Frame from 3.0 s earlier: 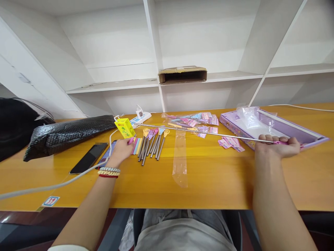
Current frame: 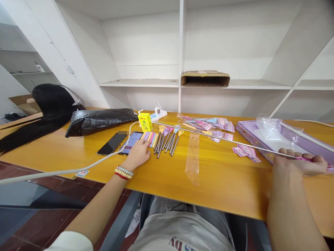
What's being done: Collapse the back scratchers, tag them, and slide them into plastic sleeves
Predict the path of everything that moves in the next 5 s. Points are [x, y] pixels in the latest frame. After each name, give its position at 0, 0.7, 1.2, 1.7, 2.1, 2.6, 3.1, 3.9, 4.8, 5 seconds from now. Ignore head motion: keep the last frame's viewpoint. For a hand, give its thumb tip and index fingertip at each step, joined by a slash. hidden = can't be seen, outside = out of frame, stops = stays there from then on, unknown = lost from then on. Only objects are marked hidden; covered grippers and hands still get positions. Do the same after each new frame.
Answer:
pink telescopic back scratcher: [230, 142] [232, 141] [231, 143] [231, 143] [233, 144] [240, 141] [261, 140] [216, 149] stops
left hand: [149, 151]/[151, 145] [153, 146]/[158, 143] [152, 147]/[162, 131] [151, 146]/[163, 130] [151, 147]/[162, 131] [151, 146]/[162, 131] [151, 145]/[160, 129] stops
right hand: [311, 156]/[307, 160] [313, 156]/[307, 160] [312, 155]/[307, 159] [311, 155]/[309, 160] [310, 155]/[306, 160] [328, 158]/[320, 164] [322, 155]/[316, 160] [254, 178]/[257, 173] [171, 147]/[174, 145] [169, 146]/[173, 145]

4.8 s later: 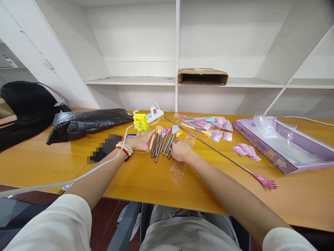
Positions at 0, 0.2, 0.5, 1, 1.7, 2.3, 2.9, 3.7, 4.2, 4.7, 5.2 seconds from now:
clear plastic sleeve: [180, 166] [180, 166] [180, 166] [180, 166] [180, 166] [180, 166] [180, 166] [180, 166] [183, 162] [188, 158] [188, 158]
pale orange handle grip: [152, 142] [152, 141] [152, 137] [174, 153] [172, 155] [174, 144] [145, 134] hidden hidden hidden hidden
left hand: [149, 150]/[157, 130] [150, 151]/[157, 129] [152, 147]/[153, 124] [176, 169]/[170, 140] [175, 169]/[170, 143] [177, 157]/[172, 141] [147, 135]/[146, 139] [142, 137]/[139, 138] [143, 131]/[139, 136] [168, 126]/[167, 130] [193, 147]/[193, 146]
right hand: [171, 149]/[173, 147] [169, 148]/[172, 147] [169, 148]/[172, 147] [168, 149]/[170, 147] [170, 147]/[170, 145] [173, 152]/[175, 155] [172, 155]/[173, 158] [171, 158]/[172, 161] [180, 150]/[179, 151] [214, 148]/[217, 144] [212, 148]/[215, 149]

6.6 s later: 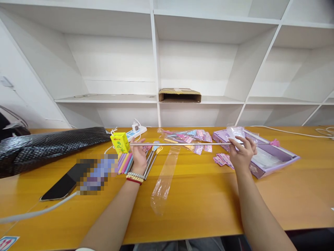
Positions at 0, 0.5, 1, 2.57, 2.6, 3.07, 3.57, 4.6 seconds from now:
pink telescopic back scratcher: [205, 144] [210, 152] [208, 156] [199, 155] [199, 155] [186, 152] [188, 157] [186, 165]
left hand: [135, 142]/[137, 136] [162, 156]/[167, 153] [157, 166]/[159, 165] [123, 144]/[124, 151] [124, 144]/[125, 151] [142, 143]/[142, 149] [156, 149]/[152, 158] [180, 167]/[175, 169]
right hand: [233, 142]/[229, 140] [237, 143]/[236, 142] [244, 148]/[259, 141] [277, 154]/[269, 152] [277, 154]/[269, 152] [230, 144]/[232, 149] [225, 148]/[227, 154] [194, 155]/[196, 161]

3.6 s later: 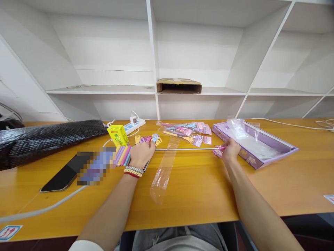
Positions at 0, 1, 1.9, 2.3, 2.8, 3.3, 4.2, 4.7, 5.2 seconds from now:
pink telescopic back scratcher: [187, 149] [185, 157] [149, 138] [146, 145] [146, 145] [144, 151] stops
clear plastic sleeve: [164, 171] [164, 171] [164, 171] [164, 171] [164, 171] [164, 171] [174, 168] [177, 173] [187, 175]
left hand: [154, 142]/[150, 151] [178, 159]/[174, 161] [148, 145]/[145, 143] [143, 148]/[139, 146] [146, 148]/[143, 146] [176, 162]/[166, 156] [182, 165]/[182, 166] [182, 162]/[179, 152] [184, 166]/[181, 162]
right hand: [225, 140]/[226, 146] [192, 148]/[195, 153] [194, 147]/[190, 147] [192, 149]/[190, 150] [190, 151]/[189, 153] [189, 152]/[190, 156] [187, 155]/[189, 160] [189, 153]/[191, 158] [187, 155]/[188, 156]

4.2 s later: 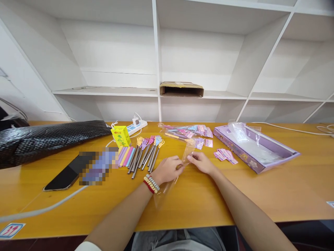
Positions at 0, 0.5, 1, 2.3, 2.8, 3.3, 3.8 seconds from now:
clear plastic sleeve: [178, 169] [181, 174] [190, 176] [192, 163] [237, 129] [253, 130] [248, 135]
left hand: [184, 167]/[184, 168] [184, 164]/[181, 154] [185, 168]/[183, 164] [185, 166]/[184, 167] stops
right hand: [188, 157]/[190, 162] [191, 155]/[193, 161] [189, 157]/[190, 158] [197, 149]/[197, 149] [247, 118]/[246, 116] [258, 133]/[261, 130] [248, 141]/[249, 135]

